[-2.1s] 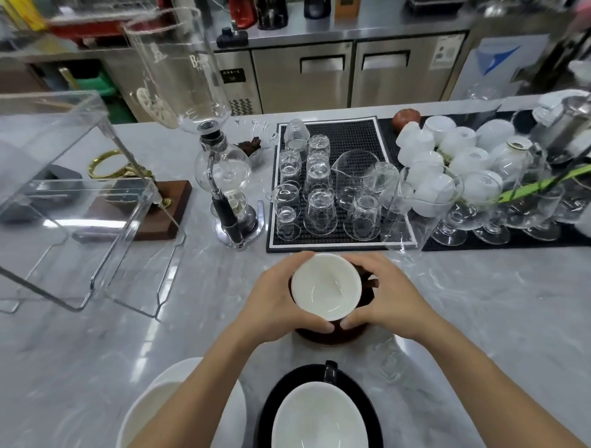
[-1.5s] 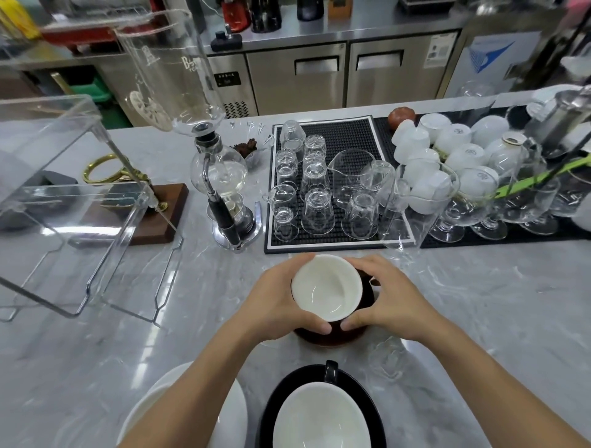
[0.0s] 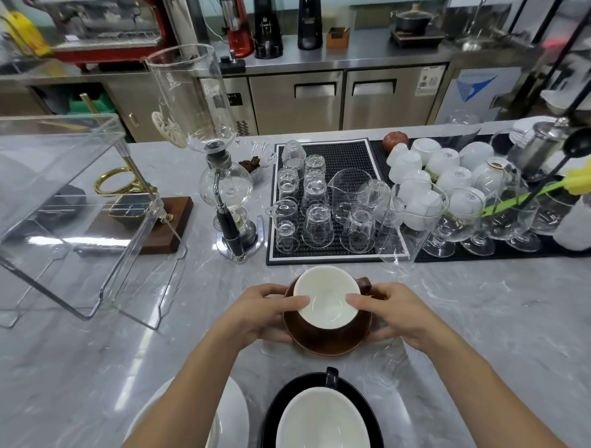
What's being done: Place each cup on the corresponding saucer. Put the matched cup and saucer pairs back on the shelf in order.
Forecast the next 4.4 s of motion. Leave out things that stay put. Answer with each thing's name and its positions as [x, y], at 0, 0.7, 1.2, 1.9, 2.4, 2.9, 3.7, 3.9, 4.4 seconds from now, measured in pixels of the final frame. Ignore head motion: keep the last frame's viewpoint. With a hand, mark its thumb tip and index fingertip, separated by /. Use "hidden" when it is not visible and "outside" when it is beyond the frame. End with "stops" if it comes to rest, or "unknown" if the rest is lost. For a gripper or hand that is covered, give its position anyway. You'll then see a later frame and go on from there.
brown cup and saucer: [327, 308] [327, 308] [325, 298] [270, 282] [114, 301] outside outside outside outside
left hand: [310, 307]/[296, 298] [306, 307]/[298, 296] [300, 307]/[292, 285] [235, 318]/[214, 254] [51, 367]/outside outside outside outside outside
right hand: [345, 301]/[349, 299] [346, 302]/[349, 299] [346, 303]/[350, 294] [303, 308]/[309, 240] [151, 351]/[155, 235] outside outside outside outside

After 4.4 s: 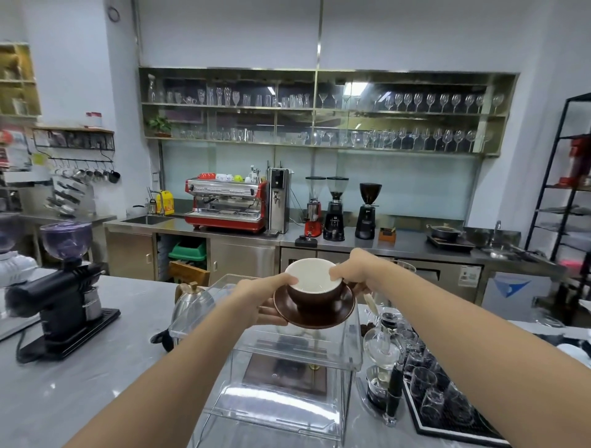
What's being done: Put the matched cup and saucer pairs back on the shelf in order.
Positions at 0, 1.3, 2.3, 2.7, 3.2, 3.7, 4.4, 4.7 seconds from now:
left hand: [300, 286]/[286, 295] [290, 272]/[276, 297] [360, 357]/[375, 380] outside outside outside outside outside
right hand: [334, 278]/[343, 273] [340, 277]/[349, 284] [454, 385]/[447, 387] outside outside outside outside outside

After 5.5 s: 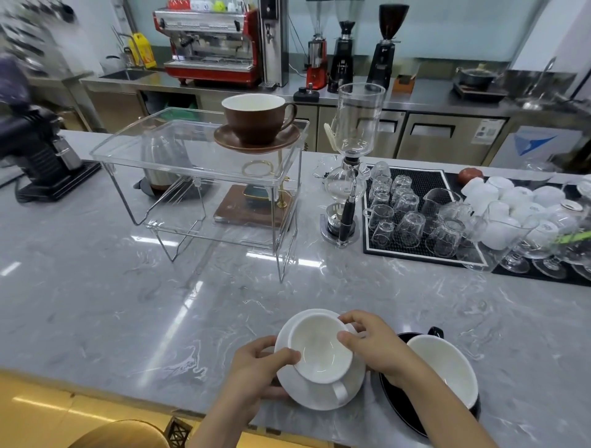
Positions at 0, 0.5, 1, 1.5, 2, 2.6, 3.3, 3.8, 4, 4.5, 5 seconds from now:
white cup and saucer: [320, 356] [274, 331] [199, 280] [202, 229] [218, 206] [227, 200] stops
left hand: [300, 363]/[290, 345] [247, 342]/[242, 317] [166, 274]/[154, 263] [172, 213]/[161, 222] [193, 183]/[183, 194] [208, 178]/[205, 185] [193, 176]/[188, 198] [196, 209]/[189, 188] [192, 234]/[186, 205] [210, 283]/[217, 253] [287, 316]/[292, 288]
right hand: [337, 331]/[332, 323] [296, 308]/[291, 298] [221, 257]/[219, 244] [216, 203]/[216, 198] [232, 179]/[233, 176] [242, 176]/[238, 180] [242, 179]/[240, 180] [217, 201]/[231, 175] [207, 221]/[221, 187] [231, 287]/[240, 254] [314, 319]/[330, 286]

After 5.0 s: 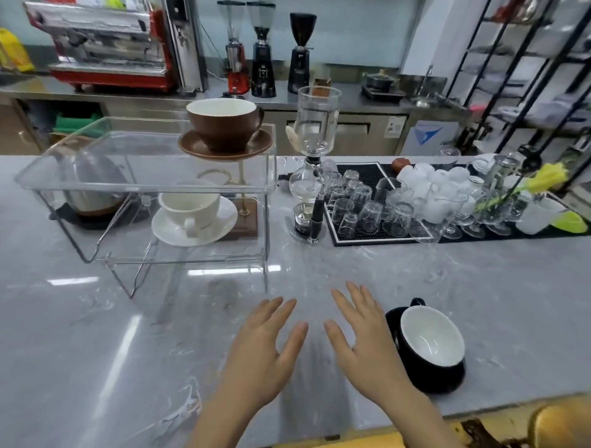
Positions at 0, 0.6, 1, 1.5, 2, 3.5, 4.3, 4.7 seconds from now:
black cup and saucer: [428, 345] [428, 345] [428, 345] [432, 343] [431, 344] [409, 295] [307, 211] [182, 153]
left hand: [302, 322]/[295, 293] [389, 327]/[368, 306] [415, 327]/[382, 309] [415, 332]/[380, 318] [412, 341]/[386, 339] [381, 311]/[366, 282] [267, 236]/[241, 189] [130, 177]/[111, 135]
right hand: [327, 318]/[331, 283] [426, 320]/[426, 289] [446, 328]/[442, 298] [452, 333]/[447, 311] [451, 335]/[446, 333] [423, 291]/[408, 269] [328, 211]/[324, 178] [226, 151]/[223, 124]

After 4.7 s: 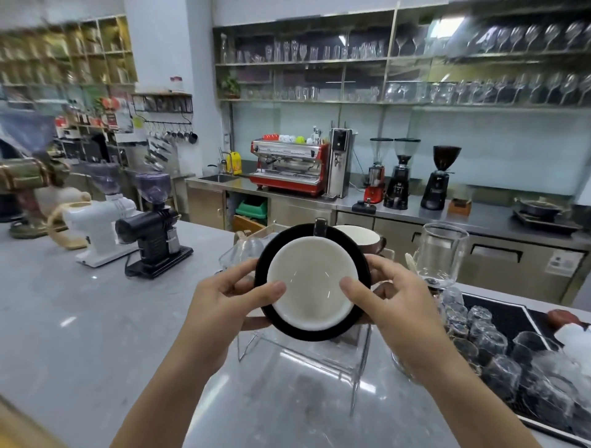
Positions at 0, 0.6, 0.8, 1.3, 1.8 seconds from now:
black cup and saucer: [313, 283] [267, 231] [266, 232] [265, 240] [270, 242]
left hand: [280, 289]/[278, 258] [248, 227]/[244, 233] [249, 223]/[237, 234] [250, 229]/[226, 233] [255, 227]/[230, 235]
right hand: [341, 281]/[344, 262] [288, 220]/[302, 220] [285, 221]/[298, 228] [288, 233]/[297, 234] [291, 234]/[301, 237]

